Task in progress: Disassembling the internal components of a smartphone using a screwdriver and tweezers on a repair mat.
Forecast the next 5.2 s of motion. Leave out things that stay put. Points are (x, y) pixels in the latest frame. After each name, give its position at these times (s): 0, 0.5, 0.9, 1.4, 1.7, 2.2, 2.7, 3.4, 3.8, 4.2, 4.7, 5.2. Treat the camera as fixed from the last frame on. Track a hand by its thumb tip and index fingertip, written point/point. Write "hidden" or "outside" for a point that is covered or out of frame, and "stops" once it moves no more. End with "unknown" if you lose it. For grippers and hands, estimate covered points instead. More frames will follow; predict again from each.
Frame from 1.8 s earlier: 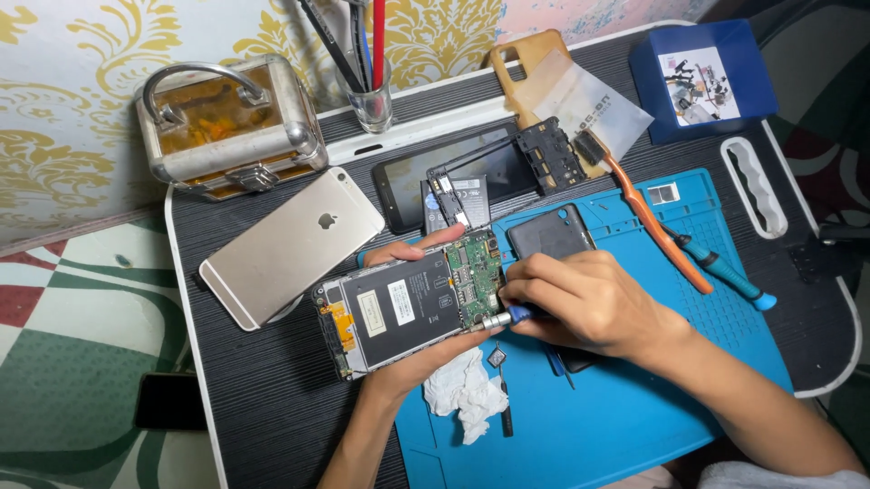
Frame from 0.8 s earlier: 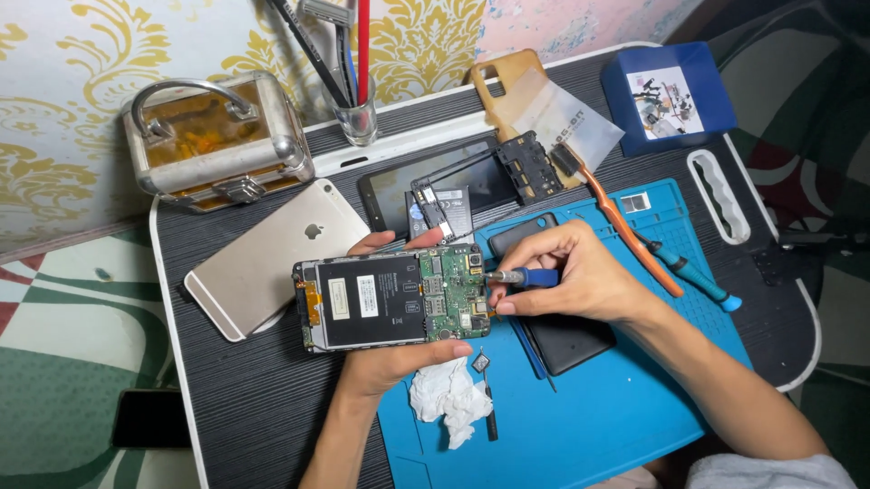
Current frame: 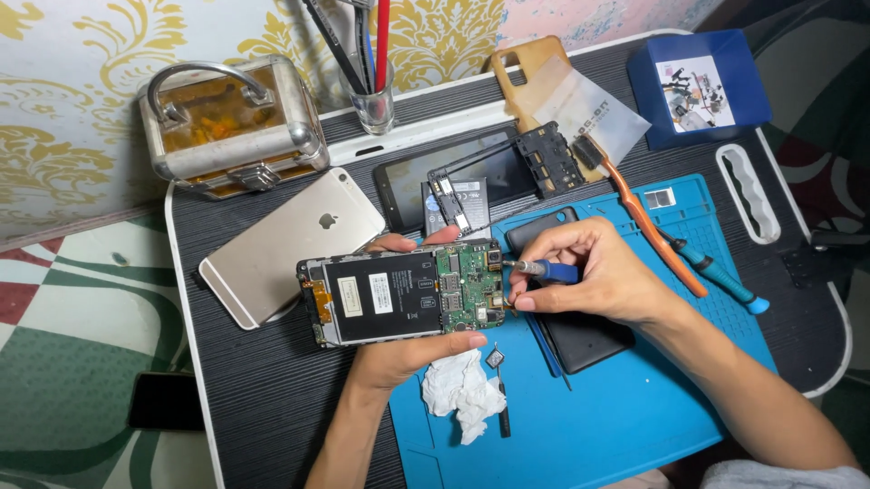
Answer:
opened smartphone with exposed green circuit board: (402, 292) (409, 296) (418, 299) (421, 303) (419, 297) (418, 297) (433, 288) (483, 342) (424, 324) (430, 335) stops
blue-handled screwdriver: (546, 270) (567, 227) (572, 227) (566, 230) (567, 231) (562, 231) (570, 210) (563, 228) (601, 280) (540, 275) (540, 284) (544, 290)
left hand: (479, 338)/(418, 254) (482, 337)/(433, 262) (488, 337)/(447, 267) (497, 328)/(455, 267) (493, 336)/(446, 260) (493, 333)/(444, 258) (487, 347)/(495, 343) (495, 346)/(547, 299) (383, 310)/(438, 195) (408, 339)/(436, 222) (407, 340)/(437, 226) (409, 339)/(440, 228)
right hand: (515, 306)/(517, 286) (523, 258)/(548, 240) (519, 266)/(560, 244) (515, 256)/(546, 242) (516, 258)/(544, 243) (514, 258)/(543, 245) (522, 234)/(548, 220) (526, 264)/(528, 233) (580, 297)/(558, 271) (523, 287)/(505, 266) (524, 288)/(506, 273) (529, 294)/(508, 280)

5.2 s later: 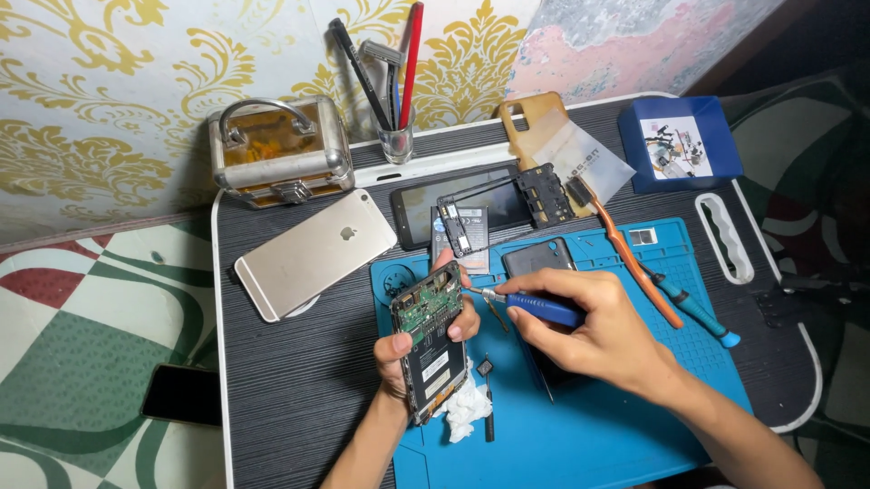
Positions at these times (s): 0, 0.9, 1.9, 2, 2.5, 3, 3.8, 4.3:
opened smartphone with exposed green circuit board: (430, 341) (434, 349) (428, 354) (428, 355) (427, 359) (426, 359) (427, 358) (436, 364)
blue-handled screwdriver: (529, 304) (522, 313) (510, 316) (506, 317) (511, 315) (507, 310) (499, 310) (506, 315)
left hand: (411, 342)/(446, 249) (423, 341)/(447, 256) (416, 344)/(444, 261) (420, 345)/(443, 259) (418, 349)/(445, 262) (412, 350)/(445, 264) (412, 350)/(449, 260) (425, 360)/(454, 268)
right hand: (516, 307)/(499, 294) (499, 320)/(483, 288) (483, 376)/(485, 296) (502, 327)/(490, 286) (499, 327)/(492, 308) (505, 323)/(483, 302) (494, 314)/(524, 320) (494, 327)/(504, 300)

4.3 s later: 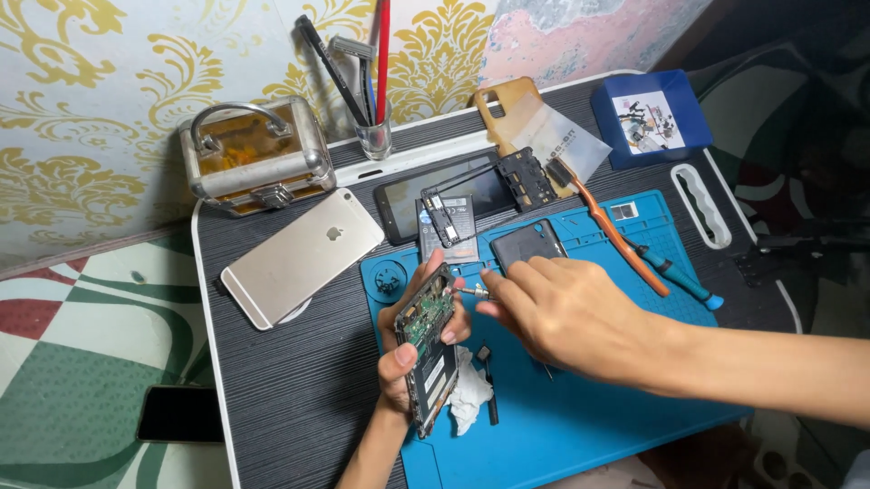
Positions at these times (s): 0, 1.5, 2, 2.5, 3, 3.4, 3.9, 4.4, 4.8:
blue-handled screwdriver: (492, 295) (504, 288) (507, 290) (488, 292) (490, 281) (539, 275) (539, 245) (540, 227) (541, 254)
left hand: (417, 346)/(438, 255) (423, 343)/(438, 258) (423, 350)/(442, 261) (407, 344)/(426, 253) (352, 301)/(420, 230) (375, 299)/(439, 243) (385, 286)/(445, 246) (392, 301)/(442, 243) (390, 299)/(467, 257)
right hand: (482, 308)/(489, 280) (470, 290)/(474, 267) (468, 292)/(476, 326) (461, 292)/(470, 282) (467, 269)/(460, 266) (526, 259)/(494, 242) (508, 240)/(514, 228) (531, 244)/(511, 221) (519, 266)/(518, 250)

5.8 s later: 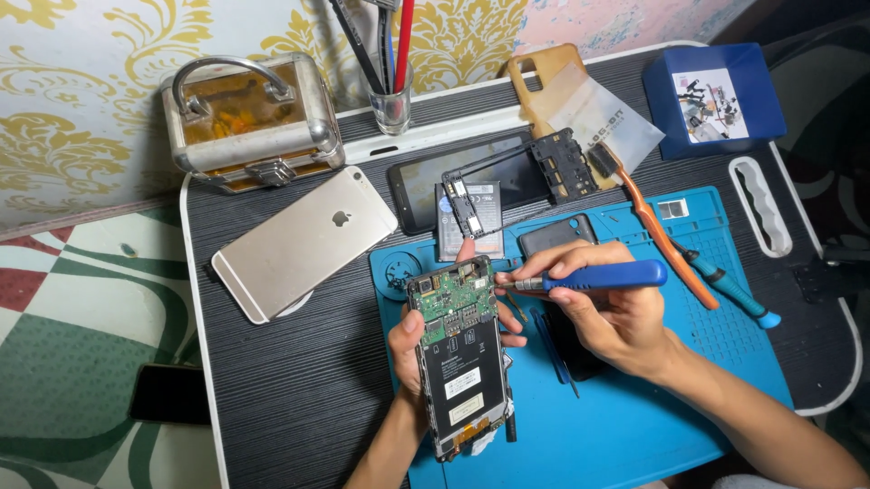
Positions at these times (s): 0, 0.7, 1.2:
blue-handled screwdriver: (589, 278) (579, 304) (593, 327)
left hand: (414, 310)/(487, 258) (445, 311)/(477, 249) (438, 315)/(477, 252)
right hand: (553, 290)/(554, 277) (548, 309)/(546, 297) (601, 317)/(553, 323)

